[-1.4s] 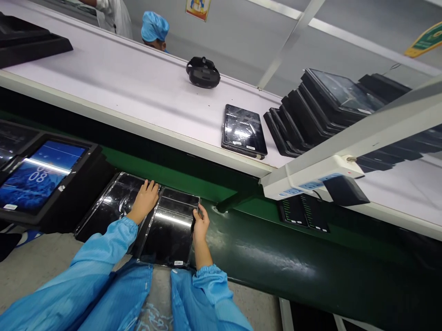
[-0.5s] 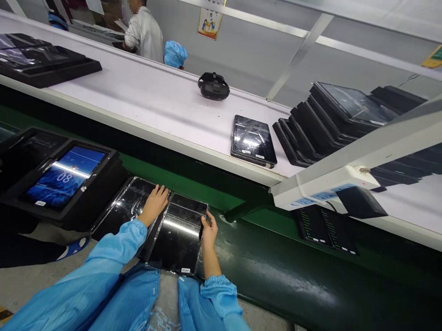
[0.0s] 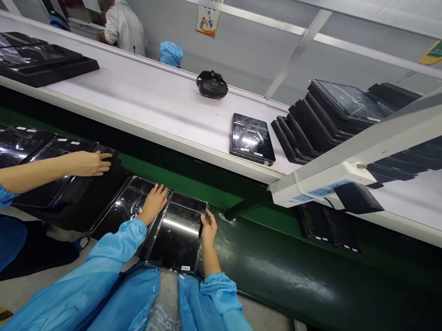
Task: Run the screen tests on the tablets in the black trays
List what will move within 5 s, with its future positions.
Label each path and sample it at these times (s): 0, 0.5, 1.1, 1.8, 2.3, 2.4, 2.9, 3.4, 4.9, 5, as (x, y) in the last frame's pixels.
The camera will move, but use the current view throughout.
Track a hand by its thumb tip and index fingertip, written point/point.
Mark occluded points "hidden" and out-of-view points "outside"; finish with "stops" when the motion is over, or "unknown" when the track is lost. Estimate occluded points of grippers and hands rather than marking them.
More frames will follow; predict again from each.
black tablet with wrinkled film: (123, 211) (123, 211) (123, 211) (125, 215) (145, 227) (168, 238) (230, 259) (235, 256) (223, 251) (223, 251)
black tablet with one white label: (178, 232) (177, 231) (178, 231) (176, 233) (190, 245) (216, 260) (257, 281) (259, 267) stops
black tablet with two white labels: hidden hidden hidden hidden hidden hidden (182, 236) (182, 236) (168, 230) (169, 230)
dark grey foam sheet: hidden hidden hidden hidden (167, 248) (192, 259) (246, 274) hidden hidden hidden
left hand: (165, 196)/(168, 189) (165, 196)/(167, 189) (165, 196)/(167, 189) (156, 196)/(155, 186) (119, 239)/(118, 235) (144, 249)/(143, 247) (227, 285)/(232, 278) (162, 200)/(162, 192) unknown
right hand: (203, 215)/(205, 210) (203, 215)/(205, 210) (202, 215)/(205, 210) (202, 219)/(206, 213) (220, 246)/(209, 245) (244, 261)/(232, 260) (283, 282)/(276, 291) (222, 240)/(218, 233) (182, 236)/(195, 224) (183, 237)/(195, 224)

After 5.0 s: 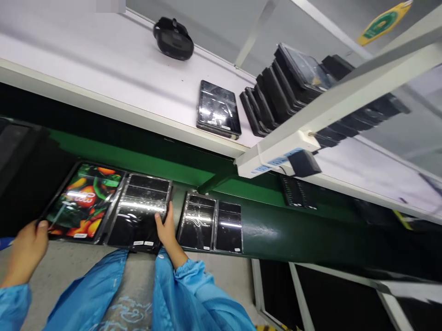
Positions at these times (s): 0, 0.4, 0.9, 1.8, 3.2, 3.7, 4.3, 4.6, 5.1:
right hand: (157, 216)/(169, 202) (143, 227)/(143, 213) (148, 225)/(149, 213) (147, 222)/(147, 212) (169, 189)/(168, 190) (169, 190)/(168, 189) (169, 190)/(168, 189) (168, 190)/(168, 189) (172, 191)/(171, 190)

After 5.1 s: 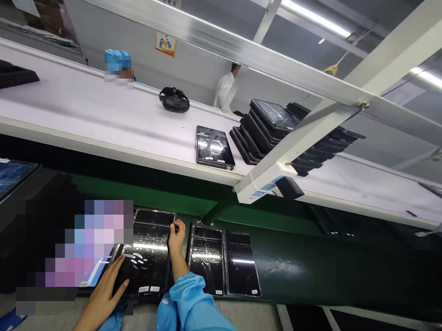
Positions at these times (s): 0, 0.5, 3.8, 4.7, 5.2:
left hand: (124, 280)/(124, 258) (124, 280)/(124, 258) (119, 282)/(118, 254) (186, 297)/(188, 279) unknown
right hand: (174, 225)/(173, 224) (174, 225)/(172, 224) (206, 273)/(211, 262) (217, 249)/(218, 243) (219, 269)/(217, 260)

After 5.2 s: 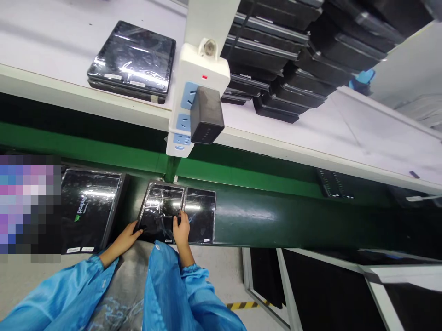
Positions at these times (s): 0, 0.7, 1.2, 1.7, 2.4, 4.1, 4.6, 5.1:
black tablet with wrinkled film: (161, 212) (160, 212) (162, 214) (164, 214) (168, 213) (175, 204) stops
black tablet with one white label: (200, 216) (200, 216) (200, 216) (199, 217) (209, 217) (88, 201) (85, 204) (81, 208)
black tablet with two white labels: (86, 211) (86, 211) (86, 211) (86, 211) (86, 211) hidden (53, 250) (140, 218)
right hand: (176, 218)/(179, 210) (172, 211)/(171, 217) (173, 214)/(175, 212) (201, 230)/(212, 229) (215, 230)/(222, 232) (81, 222)/(94, 217) unknown

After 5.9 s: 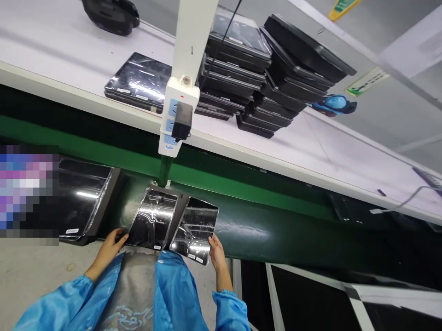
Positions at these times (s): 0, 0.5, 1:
black tablet with wrinkled film: (153, 219) (162, 216) (166, 212)
left hand: (130, 235)/(126, 231) (140, 231)/(135, 226) (140, 232)/(139, 221)
right hand: (210, 237)/(207, 233) (216, 234)/(215, 229) (213, 228)/(214, 225)

